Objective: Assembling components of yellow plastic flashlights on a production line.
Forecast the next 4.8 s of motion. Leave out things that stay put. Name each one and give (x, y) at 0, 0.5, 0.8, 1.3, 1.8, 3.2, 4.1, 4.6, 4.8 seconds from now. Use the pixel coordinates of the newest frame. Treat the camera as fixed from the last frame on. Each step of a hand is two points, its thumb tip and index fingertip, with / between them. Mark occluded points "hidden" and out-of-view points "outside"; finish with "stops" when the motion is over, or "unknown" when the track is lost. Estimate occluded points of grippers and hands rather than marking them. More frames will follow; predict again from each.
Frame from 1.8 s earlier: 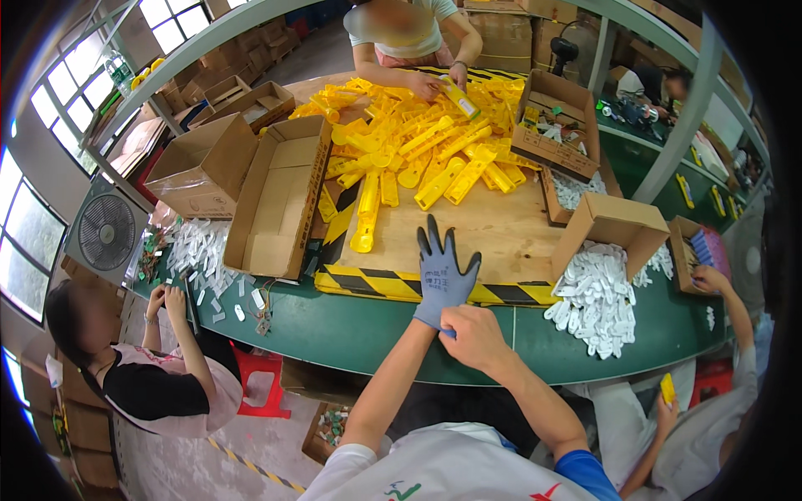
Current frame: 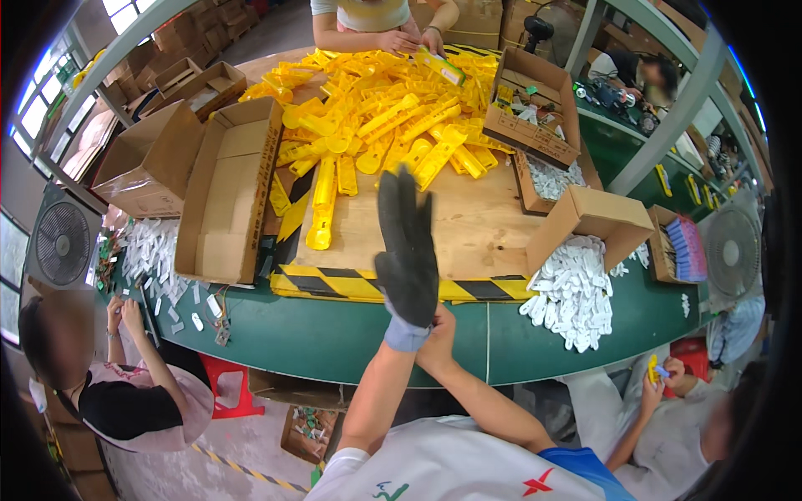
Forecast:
yellow flashlight half-shell: (439, 157) (453, 149) (441, 186) (450, 263) (438, 257) (446, 260) (465, 246) (474, 248) (474, 248)
green circuit board with wires and battery: (221, 326) (221, 326) (221, 326) (221, 326) (221, 326) (234, 328) (391, 279) (448, 262) (470, 292)
green circuit board with wires and battery: (222, 337) (222, 337) (222, 337) (222, 337) (222, 337) (240, 332) (375, 299) (398, 308) (394, 308)
left hand: (378, 254)/(366, 178) (444, 177)/(432, 164) (447, 215)/(434, 205) (339, 360)/(323, 339) (297, 390)/(290, 389) (249, 327)/(230, 322) (389, 264)/(390, 244) (432, 263)/(430, 245) (450, 279)/(457, 266)
right hand: (401, 312)/(420, 323) (420, 321)/(433, 326) (441, 308)/(449, 307) (452, 271)/(454, 254) (439, 260)/(437, 246) (446, 264)/(451, 244) (474, 253)/(481, 234) (445, 295)/(468, 252) (463, 306)/(480, 270)

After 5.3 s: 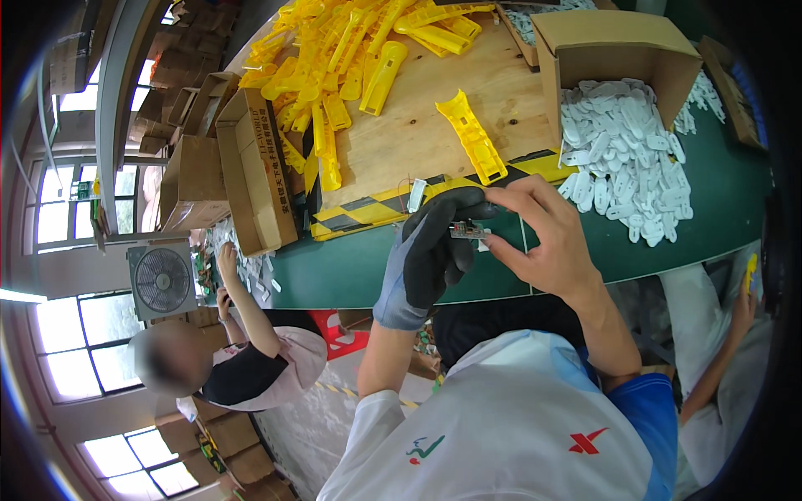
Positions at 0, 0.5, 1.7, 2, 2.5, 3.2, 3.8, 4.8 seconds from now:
yellow flashlight half-shell: (472, 137) (472, 137) (472, 137) (472, 137) (472, 137) (472, 137) (438, 168) (472, 187)
green circuit board with wires and battery: (467, 230) (505, 206) (513, 199) (473, 161) (463, 190) (515, 197) (535, 225) (482, 170)
left hand: (441, 204)/(469, 193) (481, 222)/(465, 176) (485, 241)/(480, 205) (440, 249)/(436, 225) (449, 223)/(432, 194) (495, 209)/(485, 188) (423, 171)/(455, 140) (445, 177)/(468, 156)
right hand: (490, 233)/(492, 194) (509, 210)/(500, 179) (512, 199)/(513, 188) (497, 171)/(488, 153) (477, 187)/(469, 173) (522, 209)/(519, 199) (547, 230)/(549, 218) (492, 168)/(490, 159)

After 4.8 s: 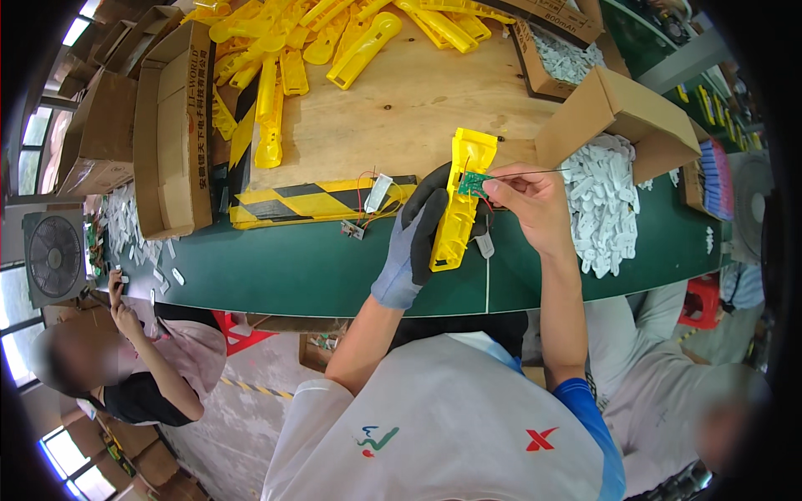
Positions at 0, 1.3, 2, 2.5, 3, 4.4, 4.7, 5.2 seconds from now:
yellow flashlight half-shell: (460, 200) (450, 205) (453, 222) (452, 210) (431, 156) (434, 173) (439, 172) (427, 174)
green circuit board with wires and battery: (474, 184) (449, 189) (468, 201) (478, 193) (495, 179) (433, 165) stops
small white plastic switch piece: hidden hidden hidden (567, 211) (457, 158) (463, 164) (465, 163) (458, 160)
left hand: (442, 186)/(459, 164) (440, 202)/(443, 188) (450, 206)/(446, 184) (446, 224)/(441, 180) (419, 177)/(402, 144) (438, 179)/(428, 135) (444, 180)/(440, 154) (444, 173)/(438, 153)
right hand: (487, 186)/(483, 175) (471, 201)/(471, 197) (557, 201)/(562, 193) (559, 213)/(564, 206) (460, 170)/(459, 167) (460, 183)/(459, 155) (461, 184)/(461, 153) (455, 184)/(454, 151)

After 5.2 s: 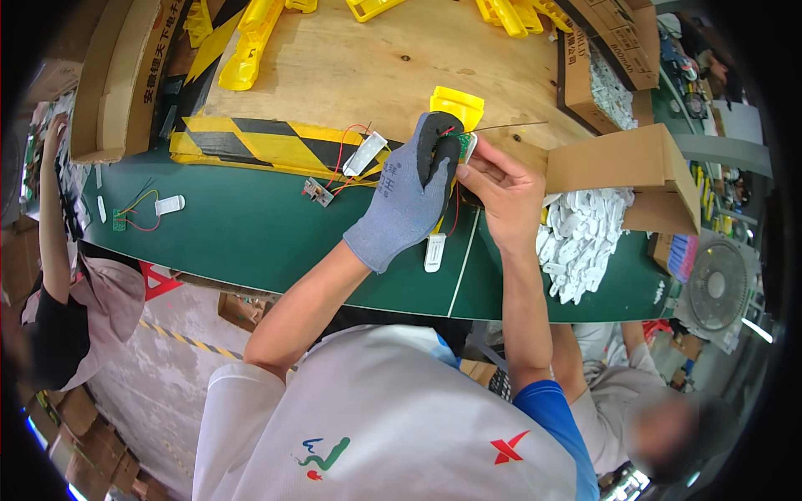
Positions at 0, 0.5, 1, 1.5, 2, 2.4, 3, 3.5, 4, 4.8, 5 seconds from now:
yellow flashlight half-shell: (451, 157) (466, 166) (478, 184) (618, 302) (636, 295) (655, 318) hidden hidden hidden hidden hidden
yellow flashlight half-shell: (373, 5) (373, 5) (373, 5) (373, 5) (373, 5) (373, 5) (373, 5) (373, 5) (373, 5) (418, 134) (432, 143)
green circuit board with wires and battery: (461, 147) (474, 150) (483, 173) (592, 244) (643, 288) (664, 309) hidden hidden hidden hidden hidden
green circuit board with wires and battery: (317, 192) (317, 192) (317, 192) (323, 207) (330, 227) (375, 268) (415, 236) (457, 203) (481, 180) (452, 161) (446, 122)
left hand: (453, 156)/(452, 131) (445, 151)/(443, 136) (452, 165)/(451, 147) (380, 240)/(345, 173) (316, 226)/(315, 189) (374, 284)/(390, 232) (383, 252)/(410, 198) (417, 210)/(433, 175) (456, 170)/(486, 133) (409, 108)/(427, 90) (420, 118)/(439, 104)
right hand: (458, 171)/(467, 135) (457, 171)/(462, 136) (457, 191)/(467, 152) (597, 300)/(622, 290) (618, 264)/(638, 257) (414, 292)/(430, 276) (502, 274)/(489, 238) (471, 225)/(468, 206) (482, 183)/(483, 171) (471, 167)/(464, 159) (469, 127)/(458, 123)

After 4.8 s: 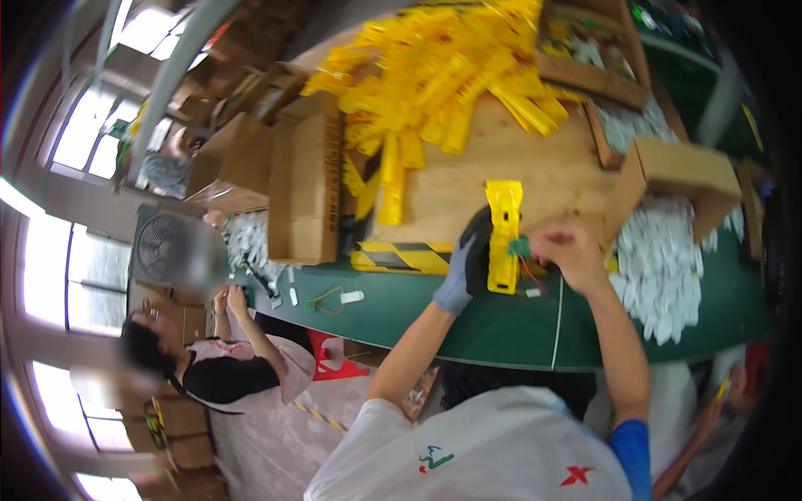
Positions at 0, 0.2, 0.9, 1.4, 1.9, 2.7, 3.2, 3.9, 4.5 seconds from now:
yellow flashlight half-shell: (504, 235) (513, 238) (516, 247) (518, 251) (511, 249) (508, 265) (522, 267) (521, 261) (517, 262)
green circuit board with wires and battery: (520, 247) (510, 223) (521, 232) (522, 233) (512, 231) (506, 247) (525, 256) stops
small white plastic switch piece: hidden hidden hidden hidden hidden (599, 288) (582, 257) (536, 247) (528, 252)
left hand: (489, 221)/(501, 204) (496, 225)/(510, 211) (500, 228)/(514, 218) (510, 233)/(517, 229) (500, 233)/(506, 229) (508, 247)/(506, 238) (517, 258)/(512, 230) (515, 257)/(503, 220) (517, 258)/(515, 242)
right hand: (532, 246)/(529, 242) (524, 221)/(521, 220) (532, 229)/(529, 226) (531, 231)/(530, 227) (522, 237)/(525, 238) (596, 294)/(599, 285) (587, 265)/(591, 260) (532, 260)/(536, 243) (525, 269)/(526, 241)

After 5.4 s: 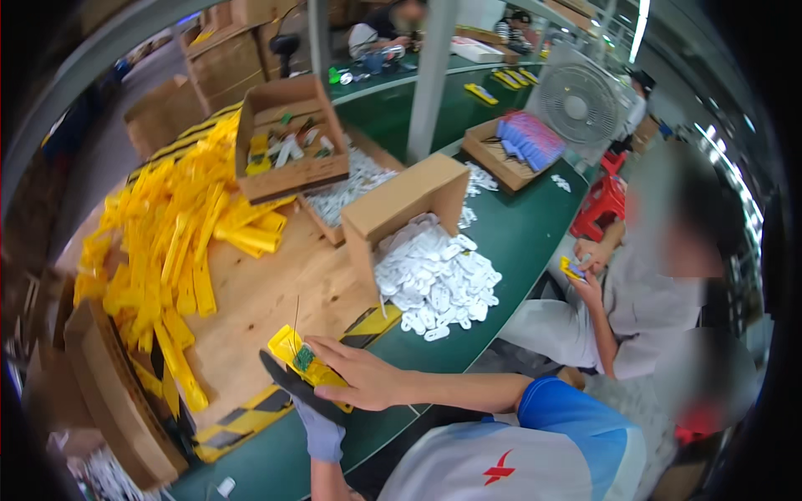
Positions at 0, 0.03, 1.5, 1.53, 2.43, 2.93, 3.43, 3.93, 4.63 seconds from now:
yellow flashlight half-shell: (311, 367) (316, 368) (495, 220) (493, 221) (478, 218) stops
green circuit board with wires and battery: (303, 357) (308, 356) (497, 216) (497, 216) hidden hidden hidden hidden hidden
heap of yellow flashlight shells: (175, 219) (175, 219) (175, 219) (175, 219) (184, 209) (212, 240) (215, 256) (200, 259) (208, 267)
left hand: (311, 372)/(301, 351) (317, 378)/(299, 354) (232, 258)/(200, 239) (219, 241)/(189, 223) (194, 132)/(176, 120) (222, 121)/(224, 130) (243, 139)/(242, 130) (140, 181)/(120, 177) (179, 214)/(159, 202)
right hand: (319, 377)/(314, 337) (321, 377)/(317, 337) (496, 219)/(506, 206) (498, 221)/(506, 209) (498, 296)/(501, 289) (502, 290)/(504, 281) (485, 275)/(488, 269) (476, 282)/(478, 274) (496, 288)/(497, 284)

